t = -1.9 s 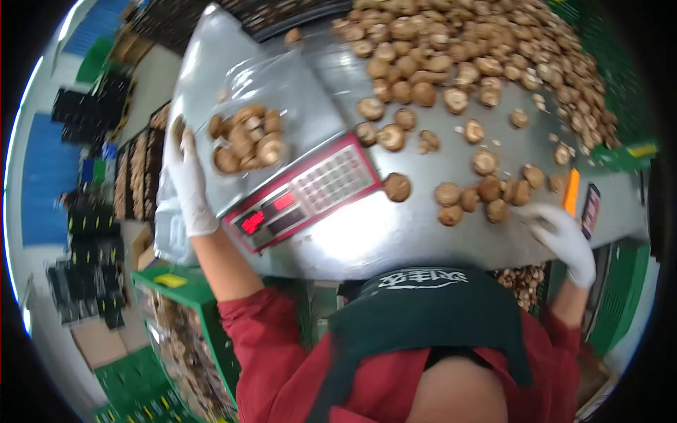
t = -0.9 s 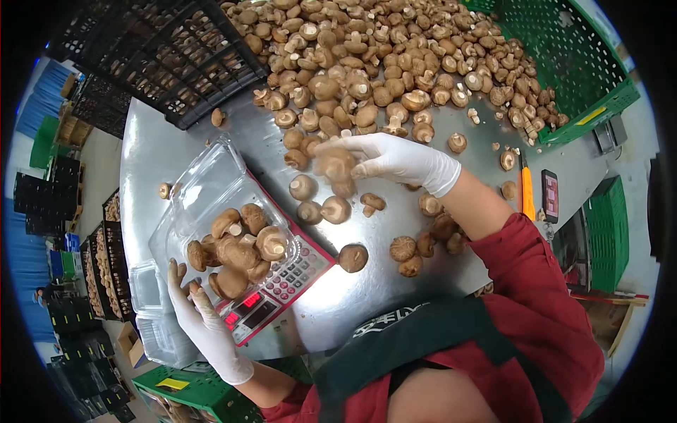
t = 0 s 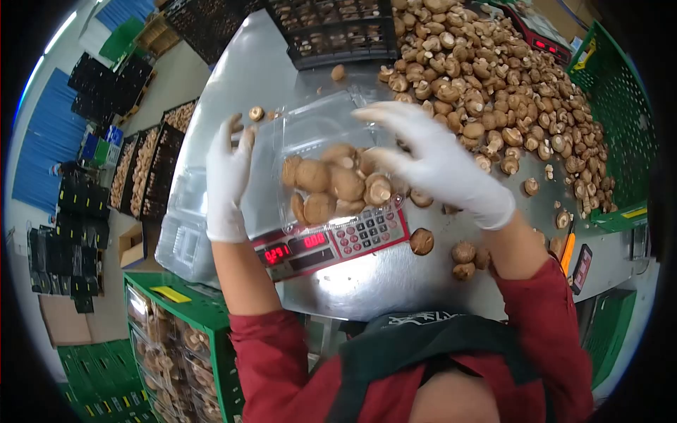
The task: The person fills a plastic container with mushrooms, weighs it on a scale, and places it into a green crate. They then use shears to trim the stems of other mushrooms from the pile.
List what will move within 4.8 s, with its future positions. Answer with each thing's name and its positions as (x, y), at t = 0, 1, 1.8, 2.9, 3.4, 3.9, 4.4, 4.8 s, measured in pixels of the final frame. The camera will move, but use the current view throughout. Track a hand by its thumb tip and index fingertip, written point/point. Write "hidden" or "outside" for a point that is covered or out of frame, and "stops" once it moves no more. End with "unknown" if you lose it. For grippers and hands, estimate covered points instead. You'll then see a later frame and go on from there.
clear plastic clamshell container: (332, 169) (328, 175) (338, 304) hidden hidden hidden hidden hidden
clear plastic clamshell container: (188, 222) (188, 222) (188, 222) (197, 218) (196, 210) (299, 156) (302, 162) (302, 162)
brown mushroom: (313, 176) (309, 174) (313, 346) hidden hidden hidden hidden hidden
round dark brown mushroom: (422, 241) (422, 241) (422, 241) (422, 241) (422, 241) (422, 241) (422, 241) (440, 237)
pale open-capped mushroom: hidden hidden hidden hidden hidden (503, 164) (485, 138) (569, 201)
left hand: (251, 129)/(240, 115) (281, 221)/(265, 183) (262, 345)/(287, 268) (207, 255)/(201, 251) (199, 248)/(188, 247) (320, 199)/(316, 187) (447, 240)/(454, 206) (440, 248)/(451, 231)
right hand: (371, 154)/(365, 117) (396, 189)/(385, 161) (405, 277)/(383, 222) (526, 234)/(512, 222) (522, 261)/(511, 248) (513, 173)/(508, 151) (496, 136)/(487, 131) (575, 201)/(570, 194)

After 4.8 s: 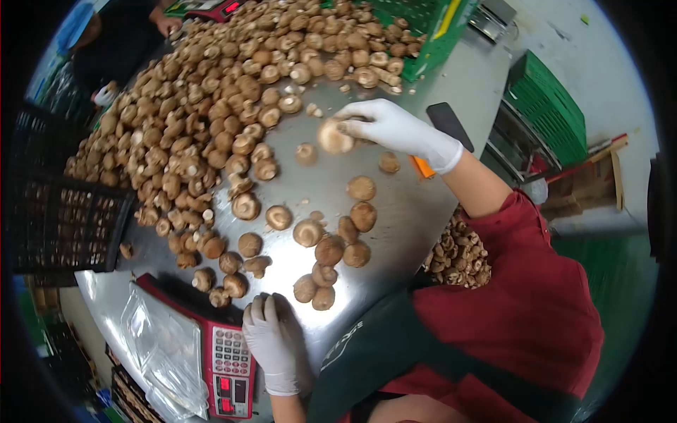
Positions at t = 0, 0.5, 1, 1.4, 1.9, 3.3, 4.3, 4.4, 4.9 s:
round dark brown mushroom: (275, 302) (281, 281) (271, 295) (320, 306) hidden hidden hidden hidden hidden
pale open-capped mushroom: (335, 135) (376, 193) (376, 193) (333, 199) hidden hidden hidden hidden hidden
left hand: (281, 313)/(270, 297) (259, 287)/(272, 263) (256, 304)/(263, 284) (345, 310)/(292, 285) (355, 286)/(322, 258) (401, 268)/(405, 247) (262, 234)/(236, 213) (272, 240)/(245, 214) (185, 188)/(163, 176)
right hand: (339, 128)/(333, 123) (383, 190)/(376, 173) (377, 192)/(371, 172) (328, 198)/(311, 187) (330, 238)/(304, 229) (454, 245)/(454, 233) (199, 176)/(173, 154) (203, 186)/(181, 161) (268, 209)/(261, 207)

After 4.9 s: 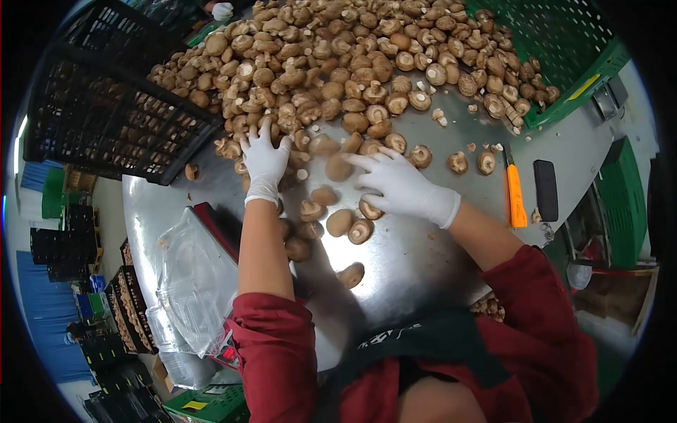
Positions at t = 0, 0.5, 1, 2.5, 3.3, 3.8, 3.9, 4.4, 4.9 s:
brown mushroom with white stem: hidden hidden hidden (370, 206) (452, 281) (481, 279) stops
left hand: (284, 138)/(264, 118) (325, 191)/(314, 163) (346, 215)/(335, 182) (366, 221)/(360, 184) (444, 297)/(461, 273) (375, 236)/(379, 213) (364, 215)/(360, 184) (387, 228)/(390, 200) (337, 158)/(338, 160)
right hand: (369, 196)/(362, 191) (351, 123)/(348, 110) (389, 179)/(378, 157) (420, 194)/(421, 177) (414, 169)/(402, 148) (393, 160)/(379, 147) (403, 164)/(388, 151) (435, 155)/(420, 141) (416, 109)/(400, 96)

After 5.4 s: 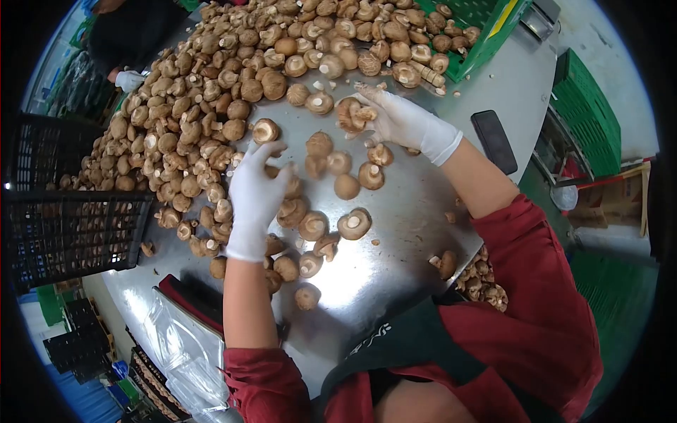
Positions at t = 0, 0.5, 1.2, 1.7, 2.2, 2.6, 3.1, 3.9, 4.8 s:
orange-handled knife: (457, 161) (457, 161) (457, 161) (457, 161) (452, 165) (314, 352) (325, 271) (377, 240) (390, 189)
ragged brown mushroom: (354, 114) (362, 131) (449, 230) hidden hidden hidden hidden hidden hidden
handful of brown mushrooms: (279, 174) (292, 166) (251, 286) (267, 316) (280, 361) (264, 343) (250, 361) (188, 397) (196, 382)
left hand: (289, 164)/(283, 147) (299, 147)/(298, 134) (219, 292)/(238, 272) (251, 345)/(258, 314) (298, 400)/(257, 366) (275, 371)/(242, 349) (250, 389)/(218, 367) (197, 397)/(174, 403) (281, 233)/(272, 207)
right hand: (361, 88)/(342, 100) (373, 97)/(339, 121) (445, 215)/(429, 227) (495, 249)/(491, 237) (459, 185)/(461, 158) (320, 359)/(306, 349) (321, 284)/(318, 272) (376, 252)/(367, 234) (381, 206)/(372, 183)

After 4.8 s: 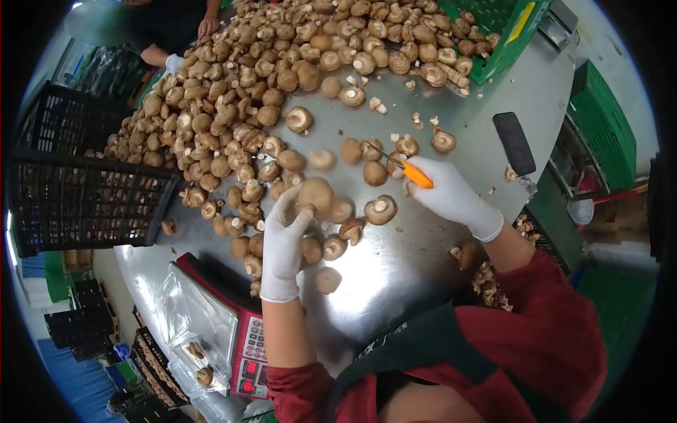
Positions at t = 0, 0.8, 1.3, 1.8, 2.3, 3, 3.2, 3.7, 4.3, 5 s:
orange-handled knife: (417, 174) (353, 147) (396, 123) (392, 168) (358, 231) (288, 263) (339, 220) (536, 221) (354, 117) (393, 167)
handful of brown mushrooms: (314, 197) (281, 222) (322, 161) (317, 236) (302, 269) (259, 333) (249, 330) (181, 368) (194, 359) (194, 359)
flat brown mushroom: hidden hidden (367, 134) (348, 189) (318, 259) (245, 310) (279, 267) (517, 238) hidden hidden
handful of tan mushrooms: hidden hidden hidden hidden hidden hidden hidden hidden (283, 158) (277, 209)
left hand: (311, 209)/(304, 185) (264, 205)/(273, 197) (333, 172)/(327, 143) (279, 220)/(308, 206) (264, 269)/(293, 240) (209, 337)/(239, 303) (204, 336)/(226, 309) (172, 367)/(162, 358) (296, 182)/(290, 153) (248, 214)/(270, 190)
right hand: (408, 190)/(400, 168) (355, 154)/(346, 142) (375, 116)/(380, 131) (361, 183)/(355, 179) (338, 266)/(320, 236) (257, 325)/(240, 296) (283, 282)/(270, 253) (521, 237)/(519, 219) (349, 128)/(341, 123) (388, 172)/(378, 161)

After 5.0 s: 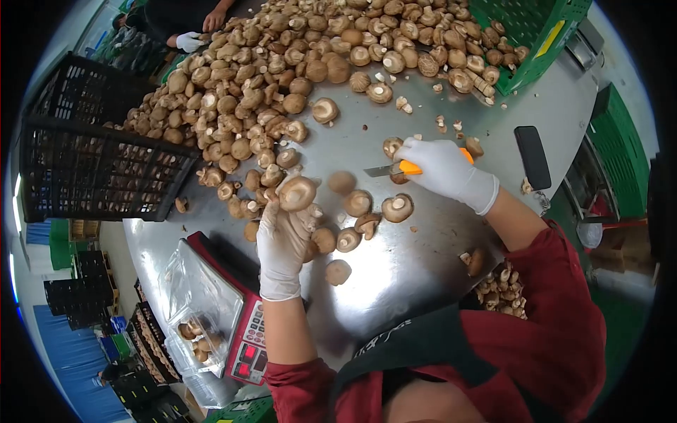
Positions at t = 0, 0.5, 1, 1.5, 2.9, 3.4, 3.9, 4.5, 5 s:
orange-handled knife: (414, 167) (340, 176) (350, 198) (384, 172) (338, 173) (355, 179) (334, 183) (353, 235) (352, 259)
handful of tan mushrooms: (297, 196) (288, 264) (323, 226) (185, 347) (207, 342) stops
handful of brown mushrooms: hidden hidden hidden hidden (274, 235) (311, 274) (321, 275) (309, 283) (308, 275)
tan mushroom with white stem: hidden hidden hidden hidden hidden hidden (309, 209) (311, 231) (309, 267)
left hand: (268, 198)/(292, 176) (275, 260)/(284, 255) (339, 240)/(309, 209) (188, 339)/(176, 333) (248, 238)/(267, 215) (352, 290)/(318, 272) (343, 293)/(320, 275) (316, 271)/(267, 238) (331, 281)/(297, 255)
right hand: (409, 171)/(400, 160) (337, 185)/(333, 173) (321, 212)/(341, 220) (382, 183)/(367, 162) (329, 187)/(310, 187) (341, 197)/(328, 193) (306, 202)/(311, 200) (308, 199)/(309, 230) (347, 264)/(326, 237)

